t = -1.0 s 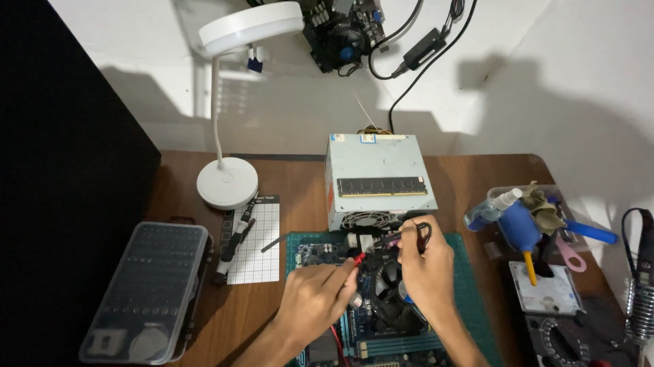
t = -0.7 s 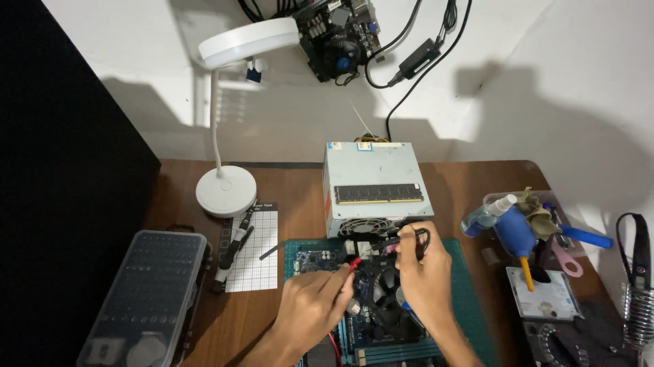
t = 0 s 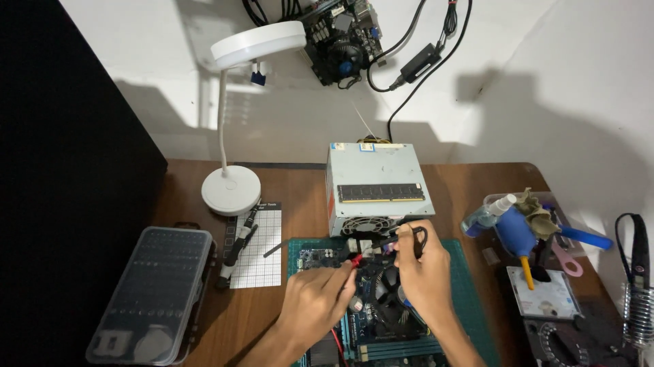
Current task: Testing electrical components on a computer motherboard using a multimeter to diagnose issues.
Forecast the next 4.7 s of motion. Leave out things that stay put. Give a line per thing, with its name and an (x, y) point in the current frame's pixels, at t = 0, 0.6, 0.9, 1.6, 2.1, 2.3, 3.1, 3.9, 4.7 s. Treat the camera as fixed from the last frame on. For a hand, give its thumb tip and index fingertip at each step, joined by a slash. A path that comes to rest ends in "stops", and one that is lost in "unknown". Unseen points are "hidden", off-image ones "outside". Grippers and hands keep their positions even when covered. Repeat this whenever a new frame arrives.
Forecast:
red multimeter probe: (356, 262) (346, 259) (346, 260) (357, 263) (358, 263) (357, 263) (346, 257) stops
black multimeter probe: (392, 239) (390, 237) (382, 239) (395, 238) (389, 242) (390, 242) (384, 234) (382, 237) (379, 238)
right hand: (405, 231)/(397, 239) (401, 230)/(394, 237) (393, 234)/(387, 239) (410, 230)/(403, 236) (403, 231)/(398, 238) (404, 232)/(399, 237) (396, 234)/(390, 234) (395, 236)/(388, 236) (392, 239)/(384, 236)

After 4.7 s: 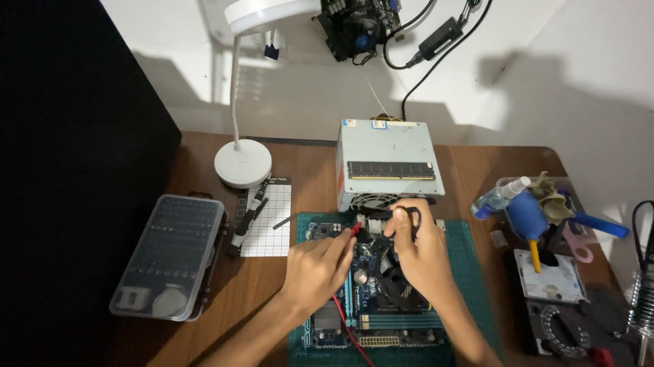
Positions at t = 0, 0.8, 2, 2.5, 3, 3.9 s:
red multimeter probe: (355, 230) (366, 240) (362, 235) (362, 235) (368, 239) (368, 240)
black multimeter probe: (386, 213) (396, 219) (396, 214) (397, 216) (403, 216) (400, 221)
left hand: (353, 243)/(350, 234) (360, 249)/(362, 243) (353, 246)/(356, 241) (355, 246)/(357, 240) (358, 249)/(363, 242) (358, 251)/(362, 240)
right hand: (399, 214)/(392, 212) (416, 208)/(407, 216) (413, 205)/(404, 211) (413, 206)/(406, 210) (426, 205)/(414, 213) (418, 205)/(408, 222)

